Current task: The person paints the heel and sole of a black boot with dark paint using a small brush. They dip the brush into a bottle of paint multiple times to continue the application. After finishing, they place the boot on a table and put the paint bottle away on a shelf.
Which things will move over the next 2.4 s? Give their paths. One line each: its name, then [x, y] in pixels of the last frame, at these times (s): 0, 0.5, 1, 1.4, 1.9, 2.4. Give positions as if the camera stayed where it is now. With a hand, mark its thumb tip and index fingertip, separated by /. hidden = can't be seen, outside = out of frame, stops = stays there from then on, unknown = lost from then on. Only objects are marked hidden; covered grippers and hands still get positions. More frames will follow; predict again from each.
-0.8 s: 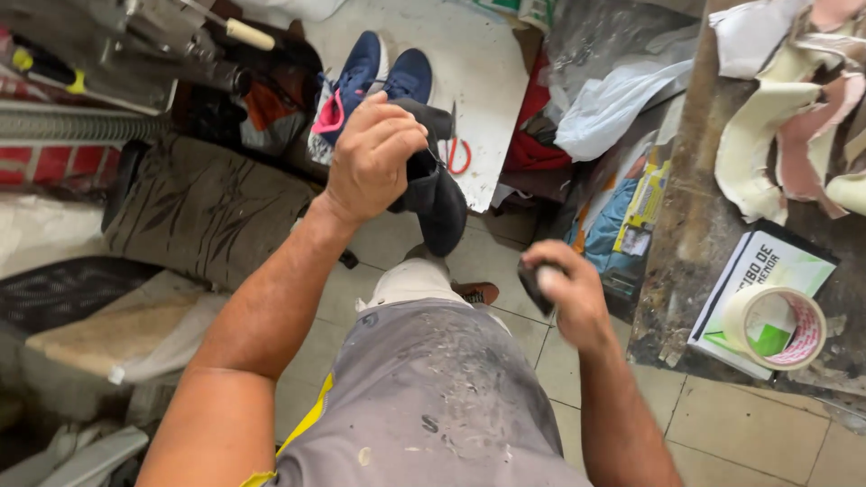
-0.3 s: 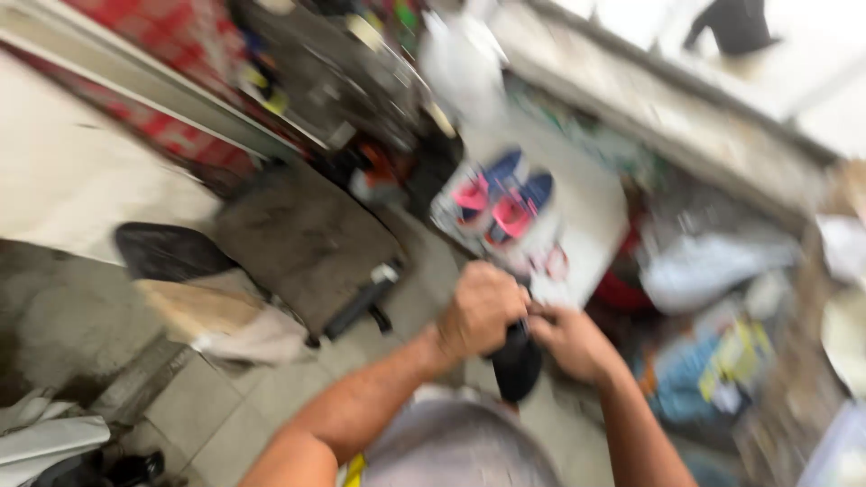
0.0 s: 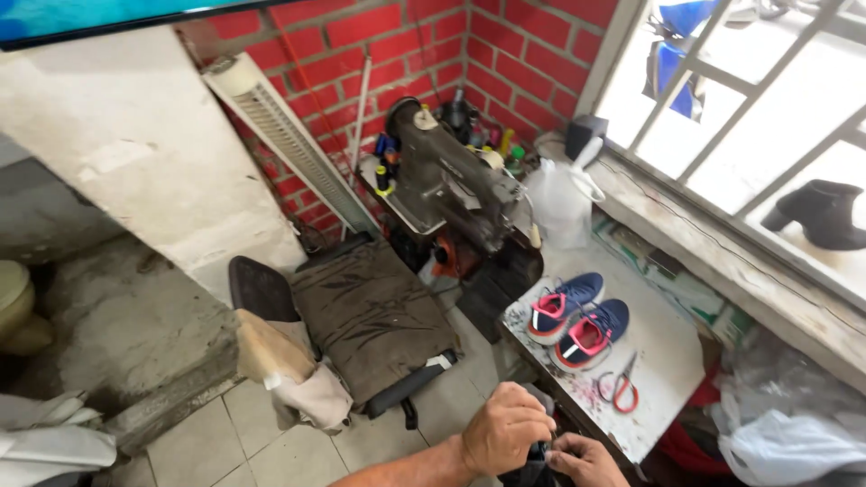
black heeled ankle boot: [532, 467] [508, 419] [547, 464] [550, 455] [557, 458] outside
left hand: [546, 429]/[550, 438] [485, 470]/[483, 449] [537, 477]/[524, 460] [542, 459]/[524, 468] [522, 427]/[521, 437] [523, 484]/[531, 486]
right hand: [544, 451]/[551, 454] [532, 406]/[539, 415] [568, 460]/[571, 472] outside outside [553, 477]/[557, 478]

